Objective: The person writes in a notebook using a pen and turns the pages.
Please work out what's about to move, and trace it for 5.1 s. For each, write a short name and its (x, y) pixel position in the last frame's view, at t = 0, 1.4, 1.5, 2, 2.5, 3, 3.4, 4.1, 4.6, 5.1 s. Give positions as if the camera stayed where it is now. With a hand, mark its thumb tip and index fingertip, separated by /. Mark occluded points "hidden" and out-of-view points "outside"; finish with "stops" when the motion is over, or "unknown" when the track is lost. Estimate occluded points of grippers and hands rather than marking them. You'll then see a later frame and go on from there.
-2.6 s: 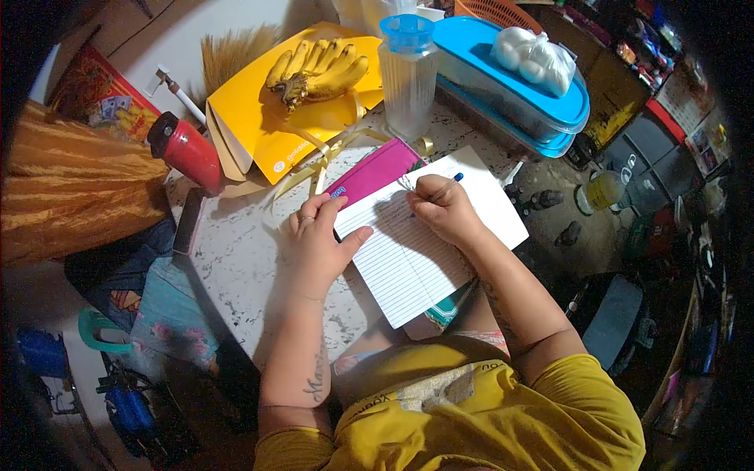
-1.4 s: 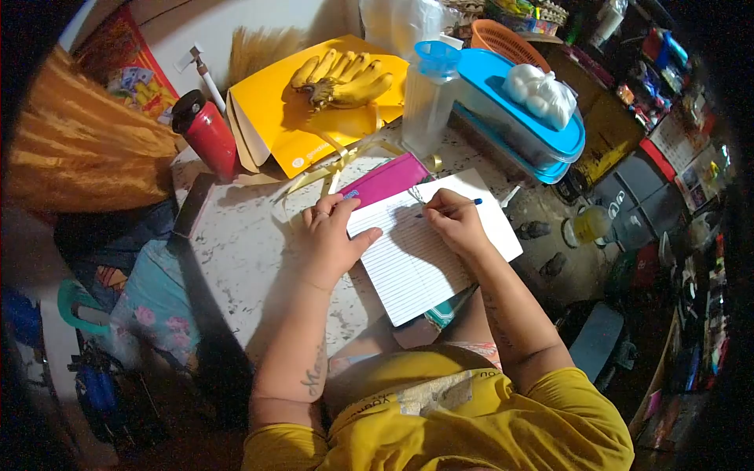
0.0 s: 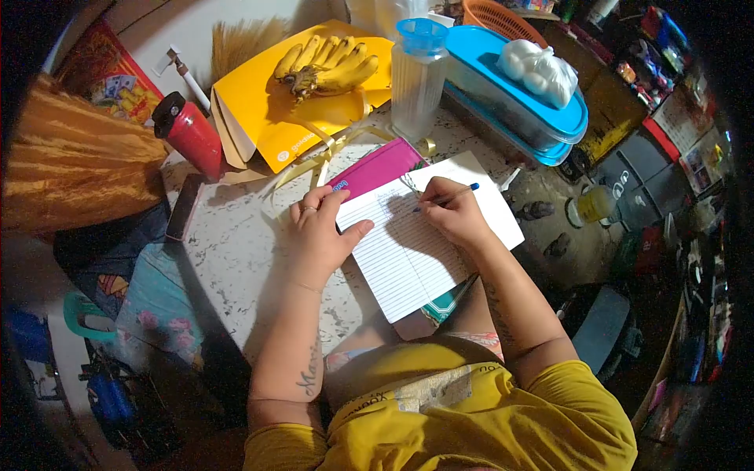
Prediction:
blue ballpoint pen: (447, 198) (468, 287) (458, 298) (487, 260) (436, 190) (429, 194) (428, 195) (430, 196) stops
left hand: (363, 227)/(344, 194) (360, 227)/(343, 195) (360, 226)/(341, 194) (363, 226)/(346, 184) (363, 229)/(358, 202) stops
right hand: (422, 207)/(426, 206) (446, 288)/(447, 267) (445, 297)/(438, 284) (454, 253)/(448, 238) (404, 192)/(415, 199) (400, 196)/(416, 205) (400, 197)/(416, 206) (400, 199)/(415, 208) (404, 196)/(417, 205) (406, 197)/(420, 204)

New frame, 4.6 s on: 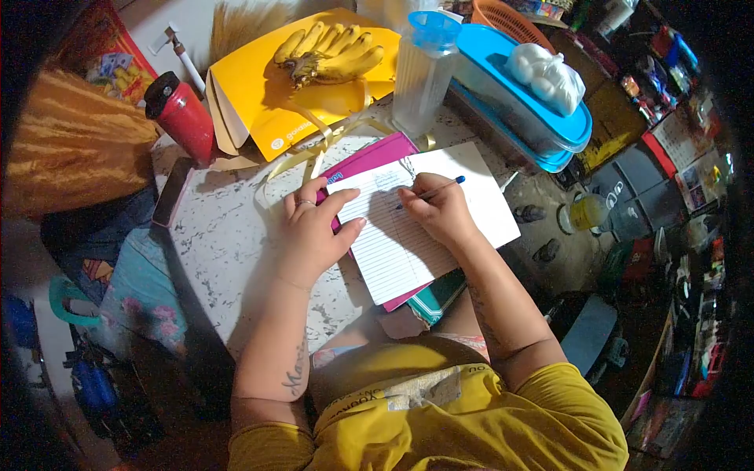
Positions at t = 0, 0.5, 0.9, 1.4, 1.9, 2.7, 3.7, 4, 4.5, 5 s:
blue ballpoint pen: (430, 193) (432, 193) (434, 192) (437, 191) (443, 188) hidden (468, 181) (449, 188) stops
right hand: (402, 193)/(414, 203) (403, 194)/(416, 203) (405, 192)/(419, 201) (409, 189)/(421, 200) (415, 183)/(428, 198) unknown

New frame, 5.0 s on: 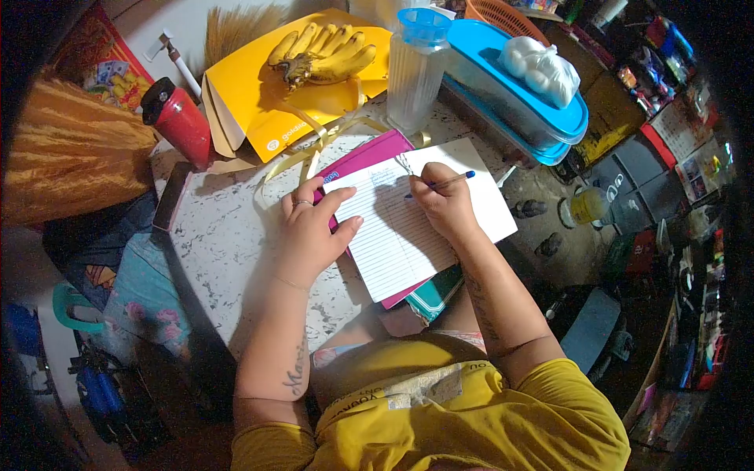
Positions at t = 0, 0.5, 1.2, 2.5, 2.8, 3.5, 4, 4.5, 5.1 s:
blue ballpoint pen: (441, 185) (438, 186) (450, 176) (445, 219) (441, 211) (435, 214) stops
right hand: (412, 180)/(424, 192) (410, 182)/(424, 194) (416, 170)/(423, 178) (416, 214)/(420, 211) (411, 209)/(418, 212) (407, 212)/(408, 205) (407, 216)/(410, 214) stops

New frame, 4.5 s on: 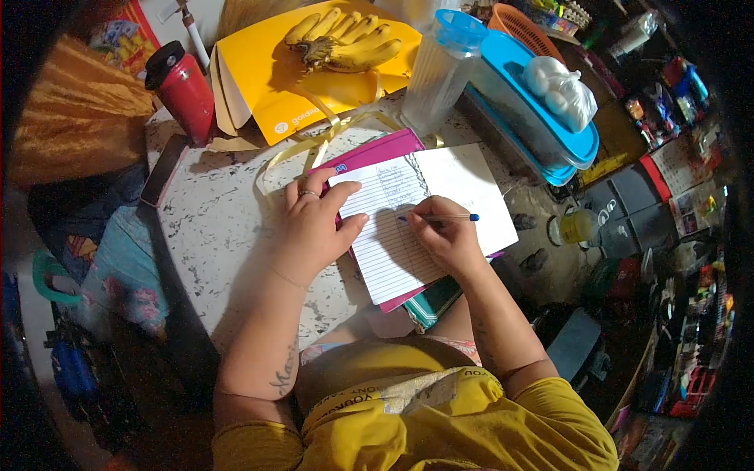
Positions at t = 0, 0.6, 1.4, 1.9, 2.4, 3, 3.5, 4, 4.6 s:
blue ballpoint pen: (438, 218) (442, 217) (447, 216) (449, 215) (451, 215) (455, 213) (501, 201) (452, 228) (448, 231)
right hand: (412, 219)/(414, 219) (414, 221)/(415, 221) (420, 216)/(421, 217) (422, 216)/(423, 216) (424, 215)/(427, 216) (427, 212)/(431, 216) (510, 191)/(500, 184) (424, 224)/(427, 225) (420, 229)/(424, 232)

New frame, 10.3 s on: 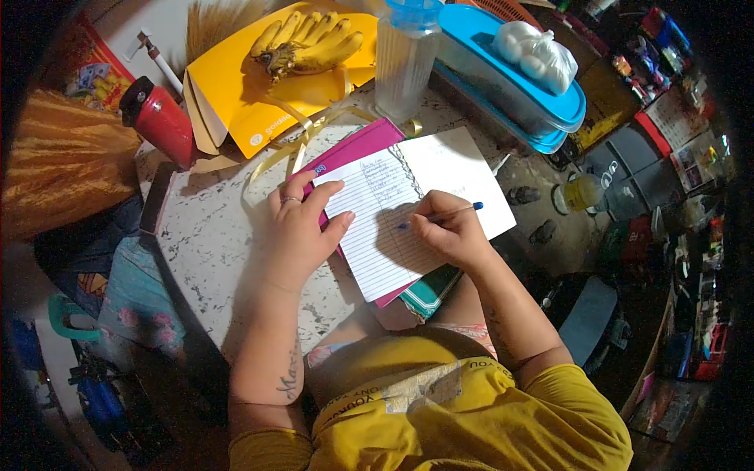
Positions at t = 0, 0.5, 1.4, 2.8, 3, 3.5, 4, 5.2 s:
blue ballpoint pen: (439, 215) (444, 215) (448, 211) (470, 180) (472, 170) (485, 167) (445, 193) (431, 208)
open white spiral notebook: (412, 211) (414, 210) (413, 211) (417, 205) (418, 201) (423, 202) (423, 200) (427, 191)
left hand: (343, 218)/(335, 186) (342, 219)/(334, 186) (343, 220)/(336, 186) (339, 210)/(329, 175) (366, 245)/(359, 210) (436, 307)/(426, 267) stops
right hand: (411, 223)/(418, 224) (415, 220)/(422, 222) (420, 217)/(427, 219) (450, 173)/(453, 181) (452, 156)/(450, 162) (483, 149)/(474, 149) (416, 192)/(420, 198) (408, 210)/(420, 214)

